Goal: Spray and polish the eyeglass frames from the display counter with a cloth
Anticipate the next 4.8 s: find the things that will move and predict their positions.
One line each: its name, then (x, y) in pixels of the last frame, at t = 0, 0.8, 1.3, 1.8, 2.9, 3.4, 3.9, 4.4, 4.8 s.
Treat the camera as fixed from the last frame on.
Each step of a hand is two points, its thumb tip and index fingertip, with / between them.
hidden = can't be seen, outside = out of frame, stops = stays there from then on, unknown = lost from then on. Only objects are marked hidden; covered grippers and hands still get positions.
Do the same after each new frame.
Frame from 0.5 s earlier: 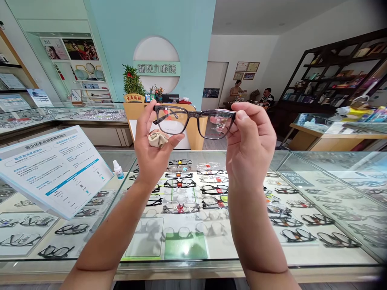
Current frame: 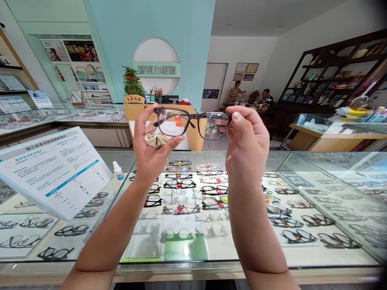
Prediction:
black eyeglasses with red tag: (193, 122) (186, 124) (193, 137) (191, 138) (177, 120) (189, 143) (189, 185) stops
beige cleaning cloth: (156, 140) (153, 141) (159, 142) (159, 142) (154, 141) (168, 145) (145, 176) (149, 182) (150, 183)
left hand: (185, 149)/(157, 106) (179, 140)/(156, 108) (183, 152)/(170, 110) (183, 153)/(171, 110) (181, 130)/(176, 126) (185, 147)/(181, 149) (181, 188)/(178, 185) (181, 195)/(180, 188) (181, 196)/(181, 187)
right hand: (235, 112)/(225, 111) (214, 125)/(208, 126) (198, 132)/(193, 140) (196, 132)/(191, 144) (183, 136)/(177, 138) (218, 120)/(236, 156) (218, 115)/(236, 144) (209, 114)/(228, 155) (196, 122)/(226, 155)

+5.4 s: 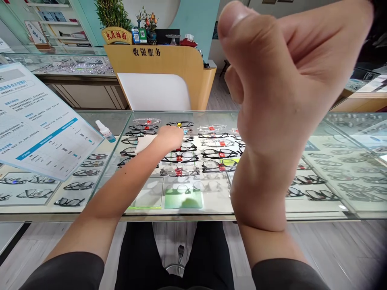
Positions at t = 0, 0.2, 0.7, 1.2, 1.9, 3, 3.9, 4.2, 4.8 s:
black eyeglasses with red tag: (186, 141) (186, 139) (192, 131) (191, 113) (186, 44) (185, 48) (177, 40) (172, 33) (175, 38)
beige cleaning cloth: (145, 143) (147, 143) (182, 125) (173, 114) (139, 77) (138, 76) (132, 73) (131, 70) (135, 73)
left hand: (176, 146)/(177, 141) (176, 146)/(177, 143) (185, 132)/(182, 134) unknown

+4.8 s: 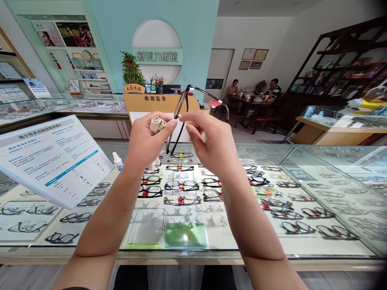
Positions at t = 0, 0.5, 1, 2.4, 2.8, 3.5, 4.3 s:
black eyeglasses with red tag: (183, 113) (173, 102) (162, 94) (200, 145) (199, 146) (197, 148) (174, 161)
beige cleaning cloth: (157, 126) (146, 121) (134, 118) (129, 202) (125, 209) stops
small white spray bottle: (117, 161) (117, 161) (117, 161) (117, 161) (117, 161) (117, 161) (133, 163)
left hand: (177, 121)/(173, 126) (164, 109)/(161, 116) (152, 103)/(153, 109) (151, 166)/(150, 158) (132, 158)/(126, 150) (128, 160)/(120, 158) (126, 142)/(142, 164)
right hand: (188, 127)/(179, 125) (196, 134)/(183, 125) (194, 141)/(184, 137) (185, 155)/(185, 147) (186, 155)/(185, 148) (187, 154)/(185, 149) (166, 169)/(163, 171)

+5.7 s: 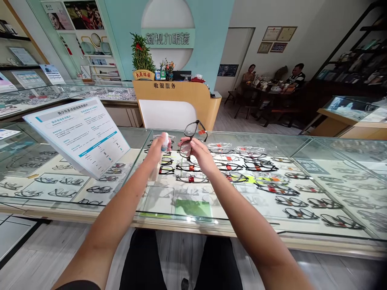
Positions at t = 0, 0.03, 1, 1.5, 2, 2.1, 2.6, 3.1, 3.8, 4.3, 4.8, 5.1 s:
beige cleaning cloth: (155, 172) (155, 172) (155, 172) (158, 166) (157, 155) (157, 151) (170, 158) (174, 161) (173, 162) (176, 165) (179, 166) (180, 166)
small white spray bottle: (164, 143) (161, 141) (129, 141) (133, 144) stops
left hand: (165, 133)/(169, 145) (161, 131)/(165, 142) (137, 143)/(127, 137) (164, 152)/(158, 150) unknown

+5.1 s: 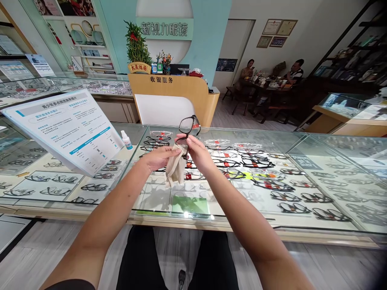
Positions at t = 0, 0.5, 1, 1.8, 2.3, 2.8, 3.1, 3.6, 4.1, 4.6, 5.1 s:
left hand: (181, 150)/(181, 156) (183, 151)/(187, 152) (187, 153)/(185, 151) (188, 149)/(182, 151) (187, 148)/(182, 151) (187, 148)/(179, 147) (184, 144)/(179, 142) (182, 141)/(184, 142) (182, 142)/(185, 141) (183, 142)/(183, 144) (183, 142)/(180, 148)
right hand: (185, 137)/(176, 138) (186, 137)/(177, 137) (186, 137)/(177, 137) (184, 138)/(175, 139) (184, 138)/(173, 140) (182, 138)/(171, 142) (181, 140)/(170, 143) (174, 147)/(172, 141) (184, 138)/(177, 141) (185, 138)/(178, 140) (182, 140)/(176, 142)

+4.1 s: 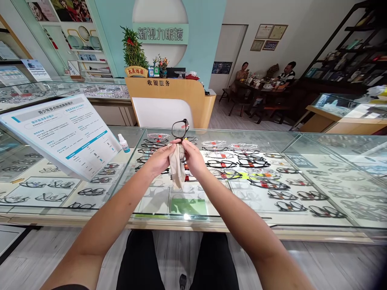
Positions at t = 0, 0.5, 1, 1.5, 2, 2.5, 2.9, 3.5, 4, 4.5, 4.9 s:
black eyeglasses with red tag: (180, 139) (182, 138) (182, 140) (180, 141) (181, 140) (180, 140) (182, 140) (181, 141) (178, 144) (175, 148) (176, 149)
beige cleaning cloth: (177, 165) (177, 164) (175, 164) (174, 164) (176, 162) (172, 161) (173, 162) (171, 163) (165, 154) (166, 152) (164, 156)
left hand: (178, 144)/(181, 143) (179, 144)/(180, 146) (179, 144)/(177, 150) (184, 155)/(179, 149) (185, 160)/(183, 148) (183, 148)/(179, 144) (178, 142)/(180, 146) (180, 143)/(179, 145) (161, 128)/(170, 137) (166, 131)/(174, 140) (172, 143)/(176, 141)
right hand: (181, 141)/(174, 144) (181, 140)/(175, 142) (179, 142)/(173, 145) (179, 142)/(173, 145) (183, 140)/(179, 143) (179, 142)/(175, 145) (182, 139)/(175, 142) (180, 141)/(172, 142) (180, 142)/(174, 149) (175, 147)/(171, 154) (176, 146)/(174, 156)

